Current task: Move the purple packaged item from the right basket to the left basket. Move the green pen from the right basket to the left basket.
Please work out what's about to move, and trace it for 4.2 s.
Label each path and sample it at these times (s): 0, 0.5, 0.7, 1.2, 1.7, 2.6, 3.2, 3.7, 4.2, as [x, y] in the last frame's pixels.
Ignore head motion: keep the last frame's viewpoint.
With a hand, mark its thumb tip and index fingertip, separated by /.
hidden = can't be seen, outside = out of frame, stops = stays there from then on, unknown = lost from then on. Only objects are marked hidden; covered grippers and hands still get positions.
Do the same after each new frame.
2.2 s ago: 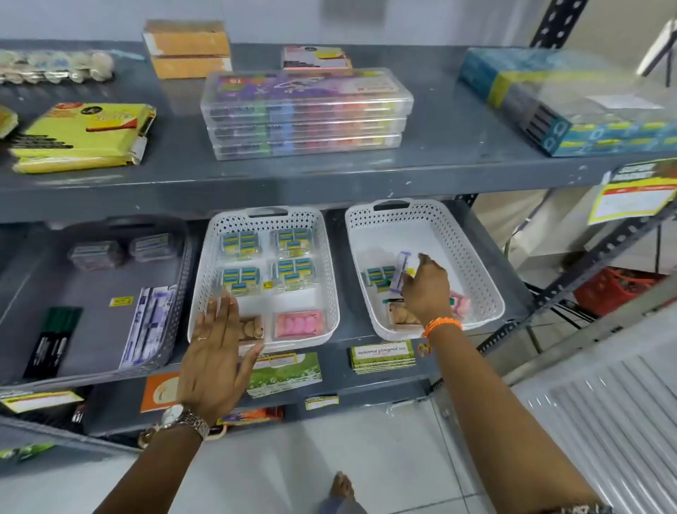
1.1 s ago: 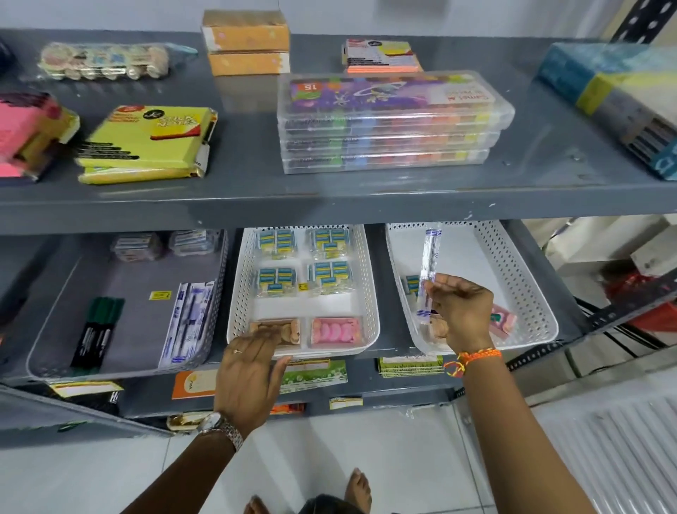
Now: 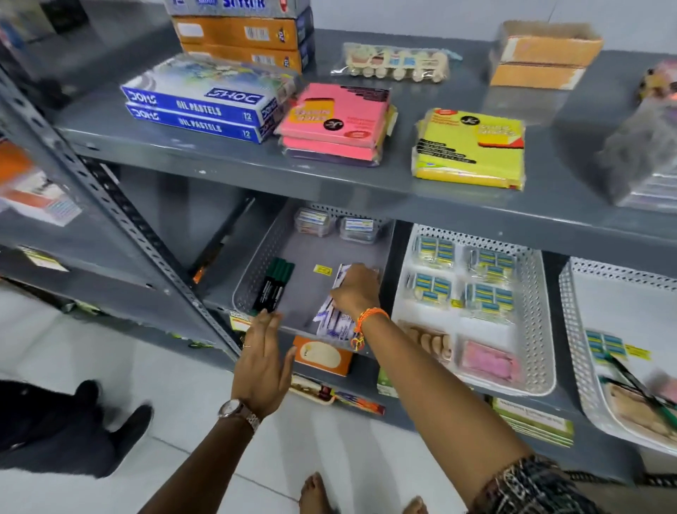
green pen: [641, 388] [641, 388] [641, 388] [641, 388] [613, 366] [565, 310] [361, 260] [291, 289] [294, 289]
left hand: [292, 342]/[280, 316] [294, 344]/[280, 312] [306, 345]/[294, 312] [306, 337]/[298, 330] [336, 339]/[328, 334] [337, 341]/[328, 337] [279, 334]/[276, 319] [265, 339]/[271, 307] [269, 339]/[271, 306]
right hand: [335, 293]/[342, 284] [338, 297]/[342, 280] [356, 290]/[358, 277] [561, 319]/[564, 312] [641, 389]/[631, 385] [574, 329]/[581, 329] [359, 279]/[359, 270] [280, 304]/[293, 303] [295, 300]/[304, 296]

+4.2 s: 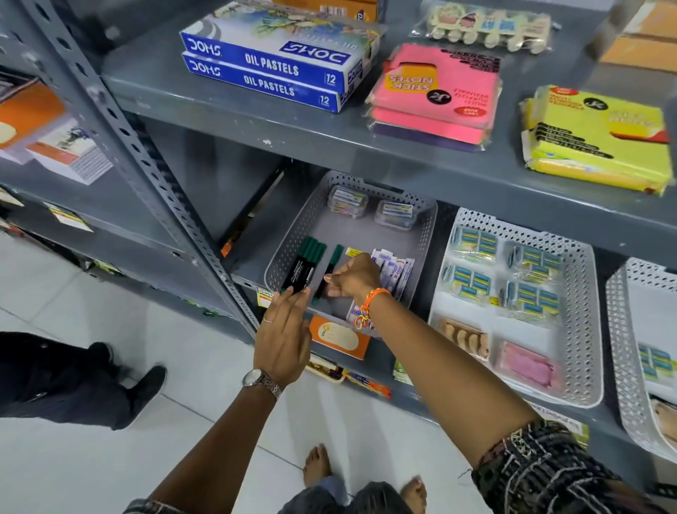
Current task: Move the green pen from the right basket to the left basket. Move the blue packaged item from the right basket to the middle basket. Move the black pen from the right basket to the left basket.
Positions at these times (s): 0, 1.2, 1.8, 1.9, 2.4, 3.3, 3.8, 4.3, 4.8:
clear pack of blue erasers: [657, 362] [657, 362] [651, 365] [653, 364] outside [545, 284] [472, 272] stops
left hand: [302, 323]/[305, 288] [388, 333]/[390, 314] [384, 333]/[387, 318] [385, 333]/[388, 320] [389, 332]/[386, 321] [387, 333]/[388, 319] [385, 334]/[393, 312] [385, 333]/[391, 312] [385, 335]/[388, 315]
right hand: [327, 283]/[337, 280] outside [640, 366]/[676, 372] [640, 366]/[676, 373] outside [559, 284]/[567, 281] [480, 272]/[495, 272] [527, 276]/[538, 271] outside

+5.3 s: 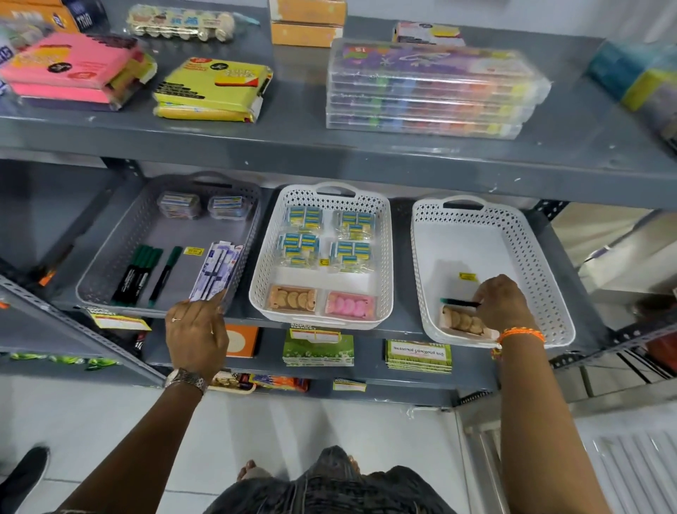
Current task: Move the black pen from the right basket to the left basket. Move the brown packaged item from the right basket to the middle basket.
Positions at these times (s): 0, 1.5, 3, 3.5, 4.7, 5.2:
black pen with green cap: [471, 304] [313, 203] [155, 274] stops
brown biscuit-shaped eraser pack: [463, 321] [463, 321] [463, 321] [463, 321] [451, 292] [415, 258]
left hand: [214, 309]/[215, 299] [184, 323]/[188, 301] [136, 323]/[135, 297] [202, 320]/[200, 292] [220, 309]/[221, 286] [221, 308]/[222, 286]
right hand: [480, 303]/[481, 297] [341, 192]/[350, 196] [165, 238]/[172, 238] [260, 222]/[263, 221] [453, 311]/[456, 288] [409, 279]/[413, 252]

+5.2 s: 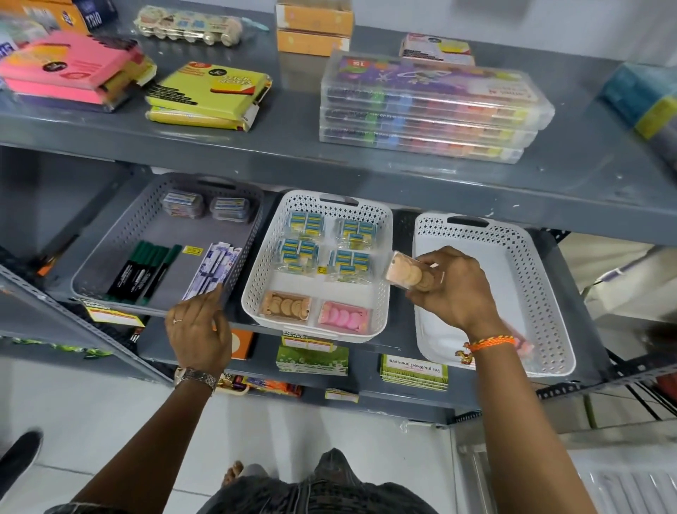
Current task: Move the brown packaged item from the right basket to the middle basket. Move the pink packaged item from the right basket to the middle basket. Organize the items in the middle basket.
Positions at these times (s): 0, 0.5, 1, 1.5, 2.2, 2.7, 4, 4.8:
brown biscuit-shaped eraser pack: [413, 274] [289, 292] [285, 299] [287, 299] [287, 299] [287, 299] [296, 303] [288, 305]
pink eraser pack: [518, 341] [518, 341] [518, 341] [488, 330] [453, 293] [420, 257] [337, 310] [347, 312]
left hand: [214, 311]/[216, 288] [215, 311]/[217, 287] [215, 310]/[217, 289] [214, 310]/[217, 289] [214, 310]/[216, 289] [215, 308]/[218, 288] [291, 323]/[306, 295] [296, 274]/[311, 242]
right hand: [405, 295]/[411, 267] [293, 314]/[301, 291] [297, 301]/[302, 265] [463, 324]/[481, 296] [438, 305]/[462, 293] [405, 278]/[425, 251] [333, 329]/[339, 304] [354, 288]/[341, 250]

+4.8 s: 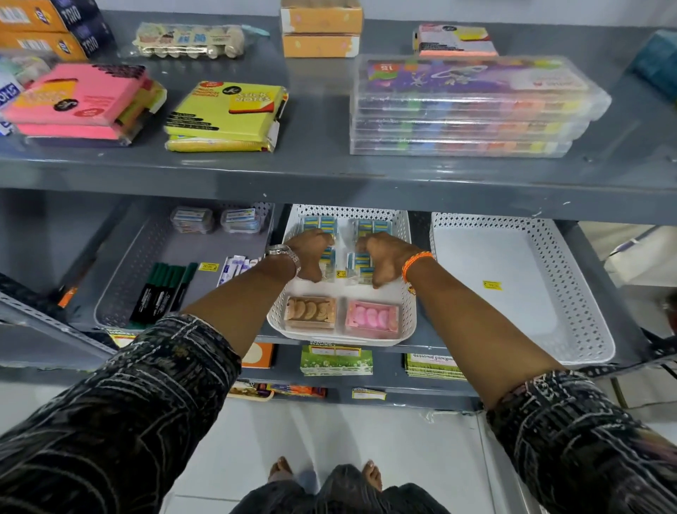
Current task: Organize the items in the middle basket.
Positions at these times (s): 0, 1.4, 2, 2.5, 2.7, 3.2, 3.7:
left hand: [315, 281]/[327, 246] [319, 282]/[326, 247] [236, 253]/[234, 235] [185, 277]/[182, 248] [186, 280]/[183, 253] [181, 285]/[177, 265] [180, 287]/[180, 264]
right hand: [376, 290]/[358, 252] [378, 289]/[367, 260] [338, 263]/[338, 231] [231, 251]/[242, 250] [227, 263]/[234, 263] [231, 278]/[229, 263] [230, 275]/[229, 262]

